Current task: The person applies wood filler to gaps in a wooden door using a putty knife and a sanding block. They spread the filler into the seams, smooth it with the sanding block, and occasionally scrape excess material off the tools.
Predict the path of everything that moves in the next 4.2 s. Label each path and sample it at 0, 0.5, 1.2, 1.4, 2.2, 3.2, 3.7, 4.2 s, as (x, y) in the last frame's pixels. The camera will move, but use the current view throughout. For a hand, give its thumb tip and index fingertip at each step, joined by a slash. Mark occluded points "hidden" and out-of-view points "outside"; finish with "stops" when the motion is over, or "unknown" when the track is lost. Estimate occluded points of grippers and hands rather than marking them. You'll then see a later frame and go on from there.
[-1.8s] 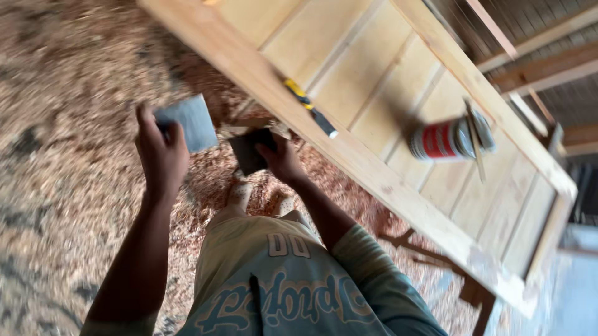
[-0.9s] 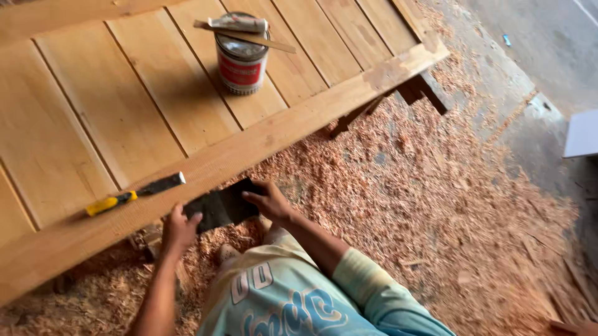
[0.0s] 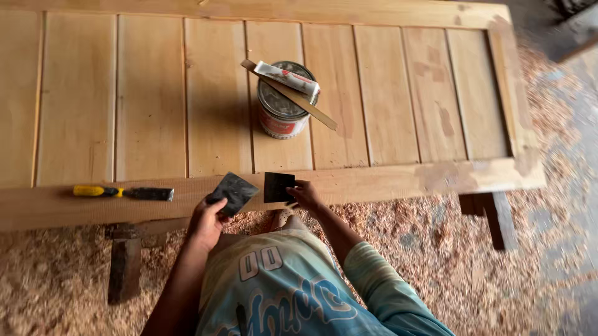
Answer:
dark square metal scraper: (233, 193) (244, 188) (231, 191) (235, 194) (212, 202) (107, 156) stops
dark square metal scraper: (279, 188) (276, 187) (276, 187) (276, 187) (275, 186) (99, 56) (71, 24) (25, 22)
small white tube with red label: (287, 79) (281, 75) (356, 133) (345, 127) (336, 143) (336, 143) hidden hidden
left hand: (223, 197)/(225, 192) (239, 192)/(241, 190) (223, 192)/(227, 193) (228, 195)/(232, 196) (203, 202)/(207, 205) (21, 110)/outside stops
right hand: (288, 185)/(288, 184) (293, 104)/(296, 85) (350, 142)/(360, 136) (343, 135)/(354, 132) (285, 191)/(287, 171) (109, 59)/(100, 61) (61, 22)/(68, 17) (19, 26)/(32, 24)

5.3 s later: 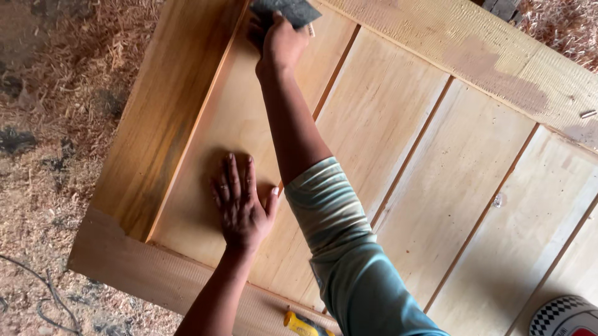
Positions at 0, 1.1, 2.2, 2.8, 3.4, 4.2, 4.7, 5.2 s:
dark square metal scraper: (286, 11) (367, 90) (489, 205) (496, 199) (508, 188) (540, 207) (532, 219) outside
right hand: (277, 11)/(282, 6) (356, 93)/(356, 84) (468, 194)/(486, 189) (462, 204)/(473, 201) (461, 198)/(468, 197) (479, 208)/(489, 208) (483, 224)/(488, 225) outside

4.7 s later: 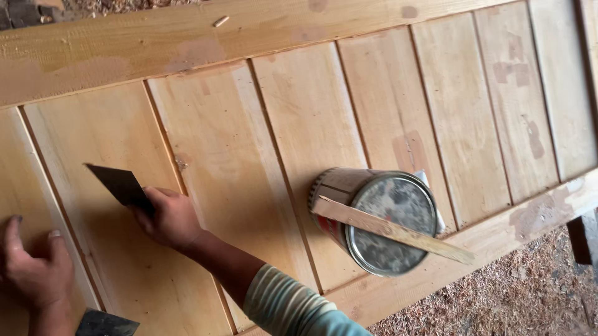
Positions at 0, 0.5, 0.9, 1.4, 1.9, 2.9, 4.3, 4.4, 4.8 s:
dark square metal scraper: (121, 187) (317, 303) (325, 329) (290, 299) (288, 281) (267, 261) (219, 287) (219, 289) (246, 282)
right hand: (136, 209)/(146, 204) (326, 315)/(328, 307) (342, 324)/(334, 315) (308, 304)/(306, 304) (304, 285)/(306, 281) (292, 258)/(289, 251) (232, 282)/(234, 271) (229, 284)/(231, 272) (257, 284)/(257, 272)

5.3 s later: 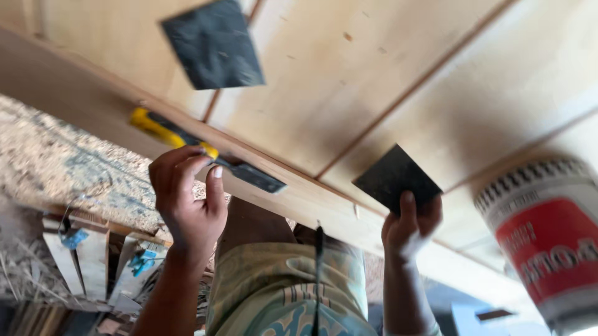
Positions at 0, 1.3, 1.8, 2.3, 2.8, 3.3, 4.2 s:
dark square metal scraper: (213, 45) (224, 56) (233, 3) outside (327, 234) (364, 221) (453, 303)
dark square metal scraper: (397, 181) (384, 233) (393, 231) stops
flat wooden stick: (574, 249) (574, 249) (574, 249) outside outside outside outside
left hand: (217, 164)/(207, 159) (212, 120)/(166, 63) (224, 70)/(181, 7) (236, 76)/(207, 44) (329, 265)/(336, 241) (367, 248)/(375, 241) outside
right hand: (411, 193)/(422, 178) (395, 242)/(401, 230) (469, 328)/(484, 331) outside outside outside outside

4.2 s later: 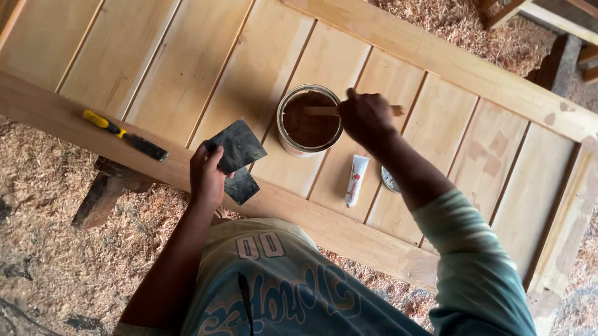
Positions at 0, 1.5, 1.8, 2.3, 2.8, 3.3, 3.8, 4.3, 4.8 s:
dark square metal scraper: (235, 147) (279, 105) (276, 105) (286, 114) (282, 108) (288, 118) (275, 112) (256, 124) (205, 160)
flat wooden stick: (348, 110) (350, 97) (359, 82) (366, 112) (386, 113) (334, 132) (371, 132) (441, 166) (468, 140)
round metal can lid: (391, 177) (391, 177) (391, 177) (391, 177) (391, 177) (391, 177) (391, 177) (391, 177) (403, 151)
left hand: (220, 147)/(224, 146) (263, 82)/(271, 88) (262, 85)/(272, 86) (272, 91)/(281, 92) (265, 96)/(272, 99) (271, 102)/(274, 105) (260, 103)/(263, 109) (234, 120)/(246, 115) (187, 161)/(197, 153)
right hand: (347, 113)/(350, 116) (398, 119)/(379, 103) (415, 107)/(394, 93) (413, 126)/(399, 117) (409, 145)/(405, 135) (365, 165)/(356, 150) (411, 161)/(402, 148) (417, 183)/(421, 188) (427, 158)/(435, 157)

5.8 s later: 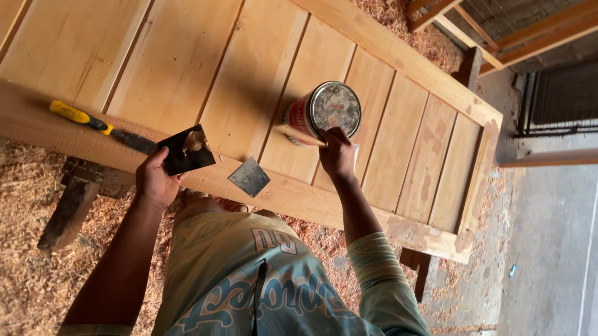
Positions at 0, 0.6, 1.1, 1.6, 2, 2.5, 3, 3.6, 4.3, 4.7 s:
dark square metal scraper: (186, 150) (226, 156) (221, 166) (278, 189) (312, 190) (311, 214) hidden hidden hidden hidden
dark square metal scraper: (249, 177) (249, 177) (253, 178) (331, 247) (332, 270) (333, 296) (319, 256) (316, 247) (310, 243) (310, 243)
small white tube with red label: (355, 156) (355, 156) (355, 156) (355, 156) (355, 156) (352, 190) (355, 211) (352, 206) stops
flat wooden stick: (304, 137) (341, 97) (352, 121) stops
left hand: (164, 148)/(177, 143) (203, 150)/(212, 147) (206, 165)/(213, 158) (266, 180)/(268, 173) (297, 188)/(308, 169) (365, 206)/(362, 200) (364, 234)/(374, 235) (371, 231)/(381, 226) stops
right hand: (325, 136)/(325, 130) (336, 131)/(348, 127) (261, 187)/(273, 175) (340, 242)/(341, 242) (332, 286)/(331, 281) (358, 300)/(352, 294) (346, 262)/(346, 262) (345, 258)/(343, 258) (338, 250)/(337, 252) (339, 251)/(337, 251)

